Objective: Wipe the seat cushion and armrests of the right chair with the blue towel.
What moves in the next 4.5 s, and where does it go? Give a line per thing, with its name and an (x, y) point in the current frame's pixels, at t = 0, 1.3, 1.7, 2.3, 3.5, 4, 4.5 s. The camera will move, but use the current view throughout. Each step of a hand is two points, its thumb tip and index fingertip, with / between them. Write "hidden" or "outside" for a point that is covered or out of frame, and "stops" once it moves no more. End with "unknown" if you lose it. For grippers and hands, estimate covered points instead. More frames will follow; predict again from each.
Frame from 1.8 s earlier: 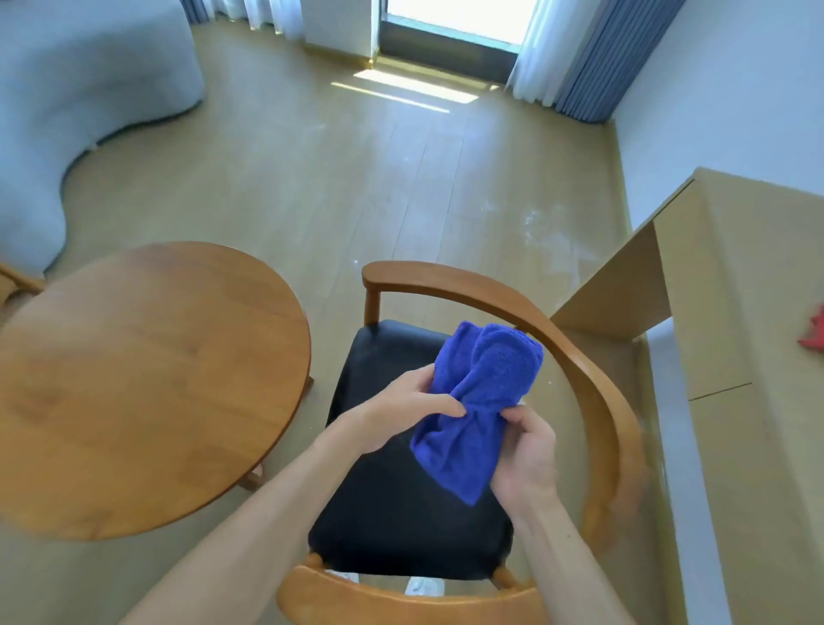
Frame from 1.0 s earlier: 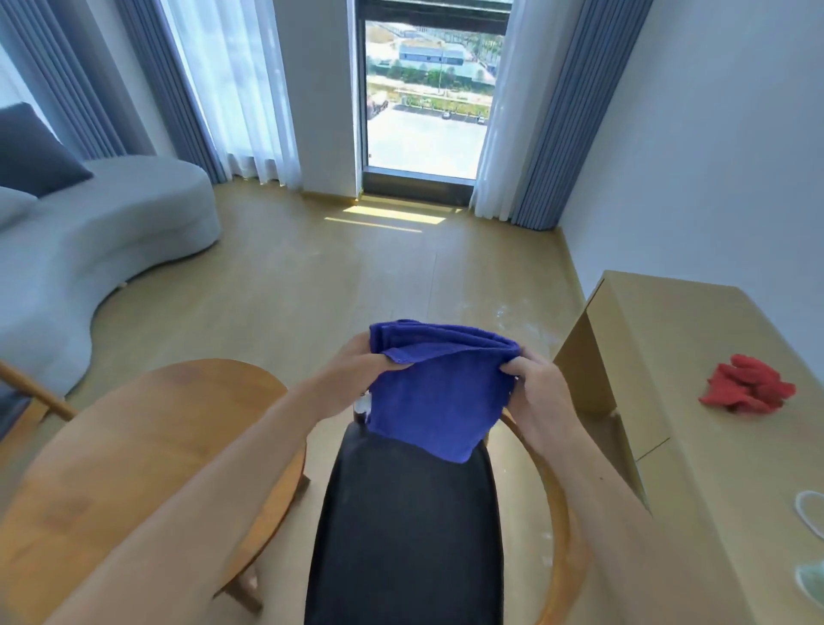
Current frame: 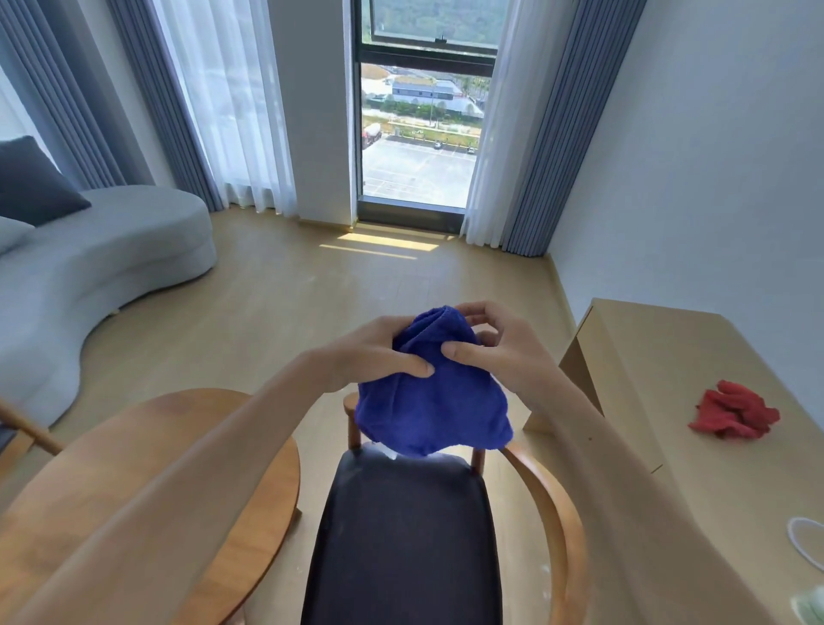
blue towel: (433, 389) (426, 391) (417, 404) (397, 499) (370, 465) (355, 535) (370, 561)
left hand: (435, 366)/(445, 344) (375, 384)/(398, 368) (393, 361)/(404, 345) (374, 494)/(379, 474) (310, 533)/(307, 525) (308, 558)/(296, 549) (332, 530)/(326, 510)
right hand: (440, 345)/(447, 312) (480, 389)/(465, 367) (477, 408)/(452, 378) (416, 511)/(393, 479) (355, 483)/(352, 456) (343, 551)/(334, 533) (371, 563)/(352, 565)

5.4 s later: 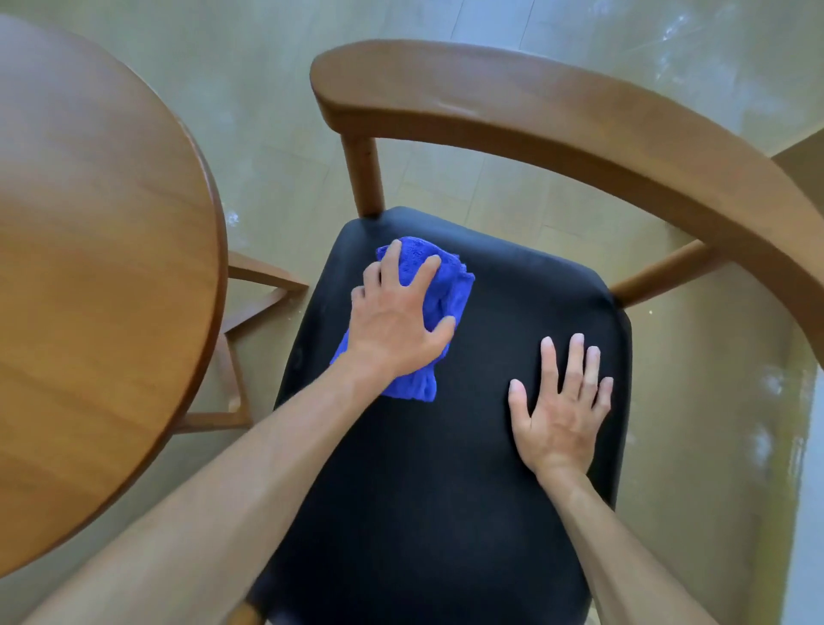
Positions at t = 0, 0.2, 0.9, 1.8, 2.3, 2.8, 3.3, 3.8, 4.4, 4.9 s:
blue towel: (409, 316) (409, 314) (384, 246) (328, 384) (314, 361) (342, 373) (313, 447) (484, 266) (423, 545) (477, 318)
left hand: (439, 317)/(427, 259) (455, 325)/(451, 277) (414, 241)/(406, 188) (331, 377)/(327, 329) (312, 355)/(300, 314) (345, 355)/(335, 312) (317, 440)/(318, 388) (497, 258)/(500, 214) (415, 583)/(450, 532) (489, 326)/(496, 284)
right hand: (520, 382)/(551, 344) (522, 382)/(553, 344) (523, 380)/(556, 342) (526, 379)/(558, 342) (525, 379)/(558, 342) (524, 378)/(558, 341) (524, 378)/(557, 341) (532, 376)/(556, 341) (534, 380)/(551, 343) (539, 378)/(552, 342)

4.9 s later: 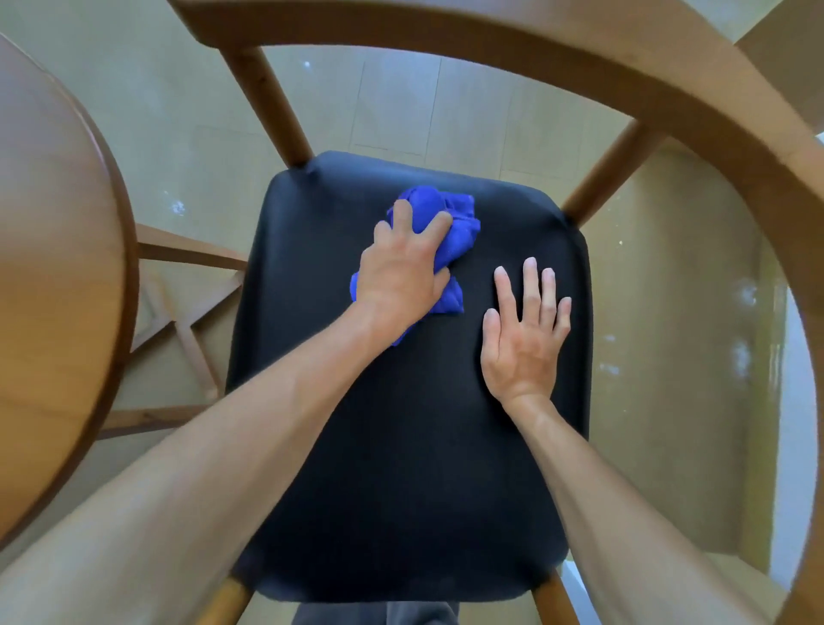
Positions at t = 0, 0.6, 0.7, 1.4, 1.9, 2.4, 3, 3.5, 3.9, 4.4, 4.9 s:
blue towel: (422, 255) (358, 334) (317, 271) (262, 542) (388, 387) (454, 354) (461, 418) (551, 306) (427, 364) (329, 224) (432, 442)
left hand: (436, 262)/(437, 217) (358, 343)/(368, 289) (325, 273)/(321, 223) (260, 557)/(294, 503) (318, 378)/(311, 319) (325, 422)/(301, 350) (329, 414)/(301, 343) (326, 417)/(303, 347) (330, 410)/(303, 340) (328, 417)/(305, 347) (297, 406)/(298, 344)
right hand: (496, 309)/(506, 271) (494, 313)/(508, 271) (495, 313)/(509, 271) (491, 313)/(505, 273) (341, 382)/(394, 322) (491, 366)/(433, 349) (482, 460)/(456, 407) (548, 313)/(561, 264) (452, 382)/(415, 346) (350, 242)/(316, 208) (418, 459)/(439, 409)

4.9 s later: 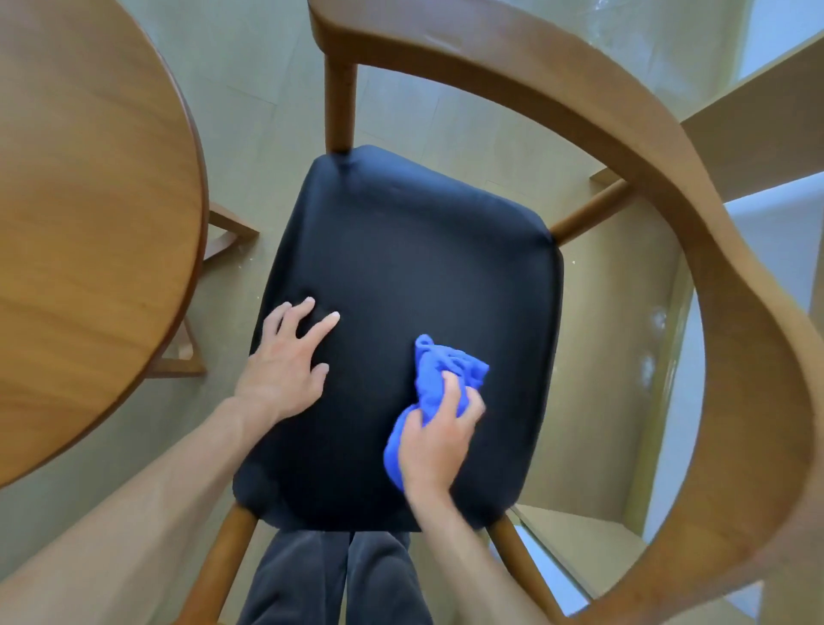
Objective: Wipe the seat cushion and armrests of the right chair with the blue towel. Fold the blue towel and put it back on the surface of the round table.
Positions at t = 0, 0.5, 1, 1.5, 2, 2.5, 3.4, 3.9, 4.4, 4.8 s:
blue towel: (435, 402) (453, 489) (456, 486) (333, 266) (358, 406) (380, 501) hidden hidden hidden hidden
left hand: (324, 362)/(329, 309) (296, 385)/(311, 336) (280, 380)/(310, 336) (227, 367)/(220, 342) (260, 356)/(251, 329) (280, 367)/(274, 322) unknown
right hand: (422, 415)/(444, 376) (482, 487)/(451, 493) (450, 491)/(458, 450) (337, 291)/(336, 246) (384, 415)/(348, 399) (377, 497)/(379, 442) unknown

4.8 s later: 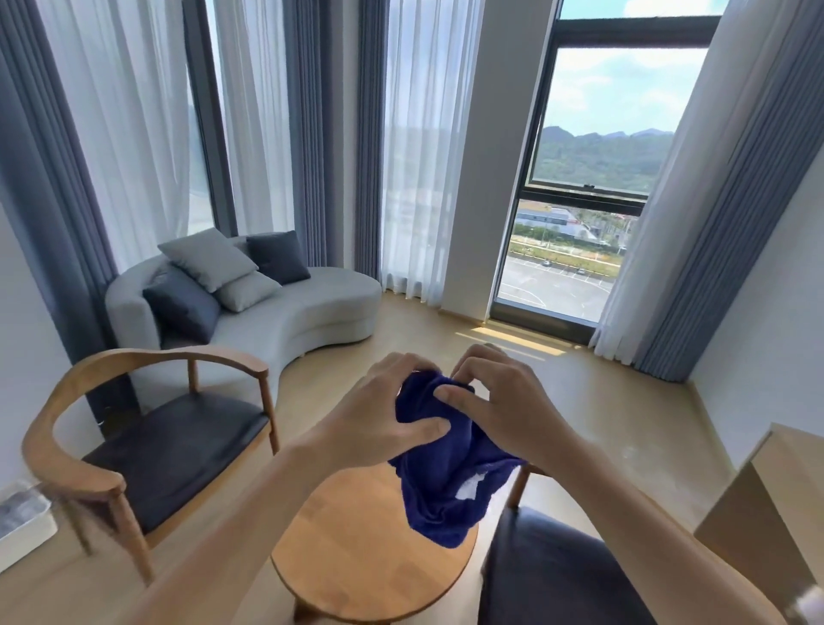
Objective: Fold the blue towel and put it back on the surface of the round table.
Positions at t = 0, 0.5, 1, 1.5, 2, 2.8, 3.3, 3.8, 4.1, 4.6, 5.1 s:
blue towel: (447, 457) (447, 467) (458, 441) (490, 416) (457, 428) (448, 451) (489, 466) (384, 463) (372, 446) (408, 462) (440, 545)
left hand: (448, 417)/(446, 379) (461, 348)/(451, 345) (404, 343)/(399, 337) (441, 350)/(437, 340) (427, 330)/(431, 331) (415, 349)/(421, 350) (489, 375)/(498, 356) (377, 338)/(397, 327) (243, 368)/(262, 364) (274, 416)/(279, 417) (419, 477)/(424, 483)
right hand: (438, 378)/(444, 387) (458, 336)/(463, 351) (501, 362)/(492, 348) (511, 318)/(511, 311) (536, 336)/(531, 336) (521, 362)/(509, 353) (504, 367)/(515, 348) (456, 533)/(454, 530) (497, 432)/(480, 433) (506, 410)/(499, 417) (433, 462)/(435, 482)

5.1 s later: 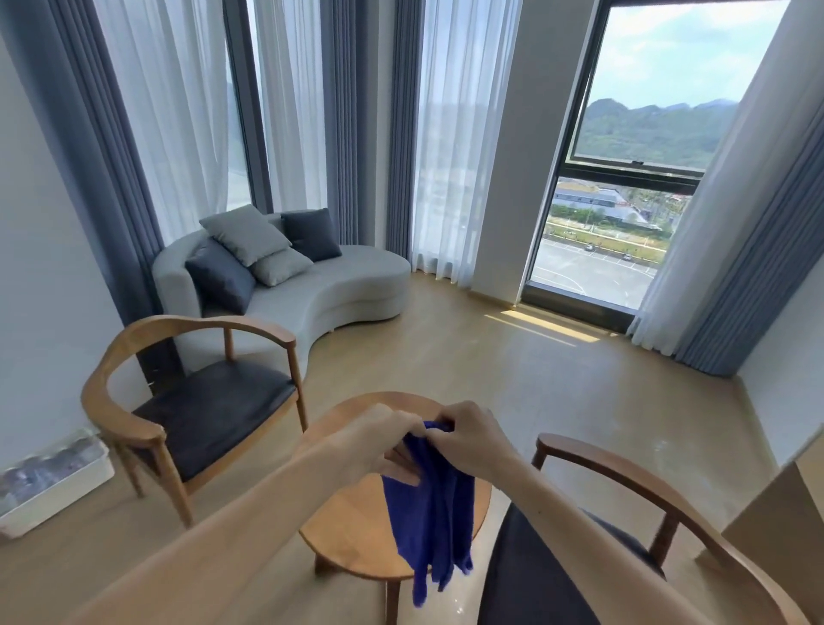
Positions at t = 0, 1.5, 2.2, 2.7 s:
blue towel: (431, 505) (439, 433) (359, 436) (318, 448)
left hand: (416, 440)/(420, 446) (405, 373)/(416, 371) (314, 435)/(325, 416) (300, 426)/(301, 424)
right hand: (431, 427)/(432, 446) (485, 396)/(477, 392) (391, 413)/(393, 400) (355, 448)/(352, 438)

